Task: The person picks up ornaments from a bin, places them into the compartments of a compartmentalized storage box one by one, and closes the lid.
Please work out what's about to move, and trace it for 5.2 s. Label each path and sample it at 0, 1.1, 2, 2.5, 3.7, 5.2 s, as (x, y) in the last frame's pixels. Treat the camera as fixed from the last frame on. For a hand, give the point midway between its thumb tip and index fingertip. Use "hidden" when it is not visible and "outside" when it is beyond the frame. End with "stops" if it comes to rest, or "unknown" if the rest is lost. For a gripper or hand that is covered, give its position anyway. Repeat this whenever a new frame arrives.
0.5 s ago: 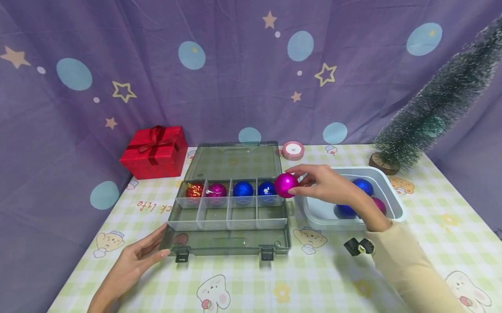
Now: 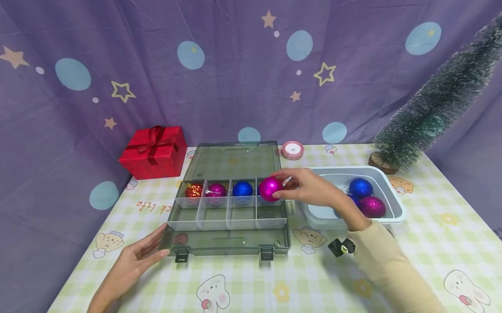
smooth magenta ball ornament: (271, 189) (271, 210) stops
smooth dark blue ball ornament: (351, 201) (351, 201) (351, 201) (344, 204) (331, 201) (299, 186)
right hand: (267, 188) (275, 192) (330, 189) (341, 197) (326, 200) (296, 187)

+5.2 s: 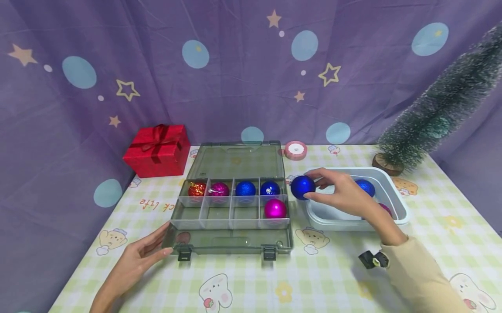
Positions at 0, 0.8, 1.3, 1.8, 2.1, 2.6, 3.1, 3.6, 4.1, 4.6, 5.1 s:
smooth dark blue ball ornament: (303, 187) (263, 194) (253, 200) (243, 211) stops
glittery blue ball ornament: (364, 189) (364, 189) (364, 189) (364, 189) (364, 189) (364, 189) (362, 190) (361, 190) (350, 191) (341, 189) (324, 186)
right hand: (299, 187) (259, 193) (249, 198) (262, 195) (286, 192) (335, 187) (357, 190) (353, 188) (342, 189) (334, 187) (320, 185)

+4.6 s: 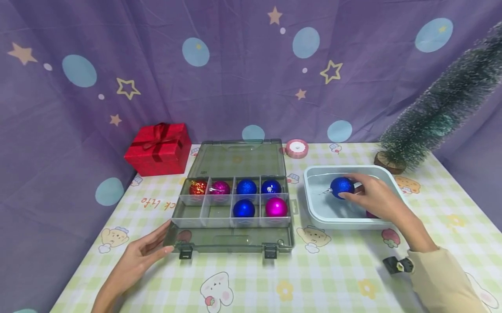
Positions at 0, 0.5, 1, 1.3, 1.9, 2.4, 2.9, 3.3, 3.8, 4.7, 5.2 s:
glittery blue ball ornament: (342, 188) (326, 184) (311, 184) (295, 186) (254, 192) (225, 203) (220, 209) stops
right hand: (335, 186) (321, 183) (306, 183) (292, 184) (248, 192) (227, 192) (238, 191) (267, 186) (314, 184) (364, 196) (370, 199)

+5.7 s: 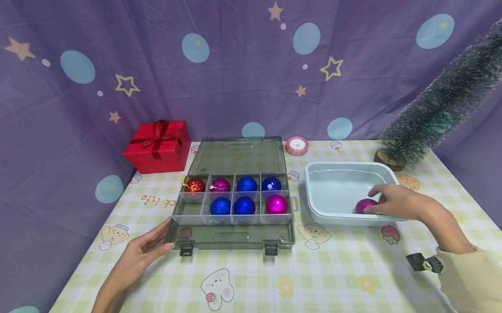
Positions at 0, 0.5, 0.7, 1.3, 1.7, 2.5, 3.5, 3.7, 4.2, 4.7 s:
glittery magenta ball ornament: (367, 207) (353, 198) (347, 192) (326, 183) (309, 181) (266, 182) (226, 189) (225, 189) (215, 189) (203, 191)
right hand: (362, 206) (347, 195) (340, 190) (321, 182) (304, 180) (258, 183) (220, 187) (218, 187) (207, 188) (193, 191)

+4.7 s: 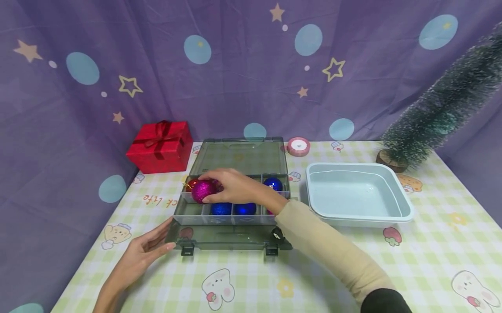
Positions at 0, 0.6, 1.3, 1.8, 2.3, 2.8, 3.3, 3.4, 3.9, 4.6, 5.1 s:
glittery magenta ball ornament: (204, 191) (193, 196) (191, 206) stops
translucent gray storage box lid: (241, 156) (241, 156) (241, 156) (241, 156) (241, 156) (241, 156) (241, 156) (241, 156) (240, 157) (239, 149) (238, 142)
left hand: (168, 229) (168, 229) (169, 230) (168, 227) (165, 184) (172, 146) (178, 145) (179, 146) unknown
right hand: (195, 191) (183, 195) (193, 190) (224, 175) (255, 157) (271, 138) (273, 135) (273, 135) (274, 140) (274, 136) (279, 129)

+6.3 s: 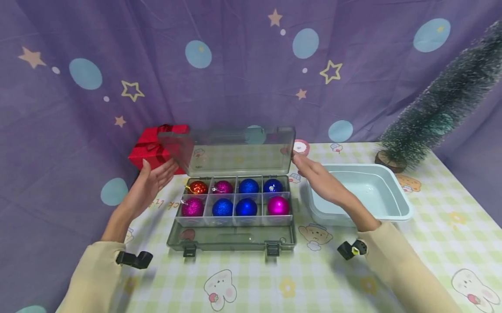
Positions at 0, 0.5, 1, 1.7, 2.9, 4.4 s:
translucent gray storage box lid: (233, 150) (229, 167) (229, 189) (231, 203) (234, 209) (233, 209)
left hand: (157, 158) (155, 173) (156, 193) (164, 214) (171, 224) (177, 231)
right hand: (287, 155) (290, 173) (288, 187) (286, 211) (284, 224) (277, 228)

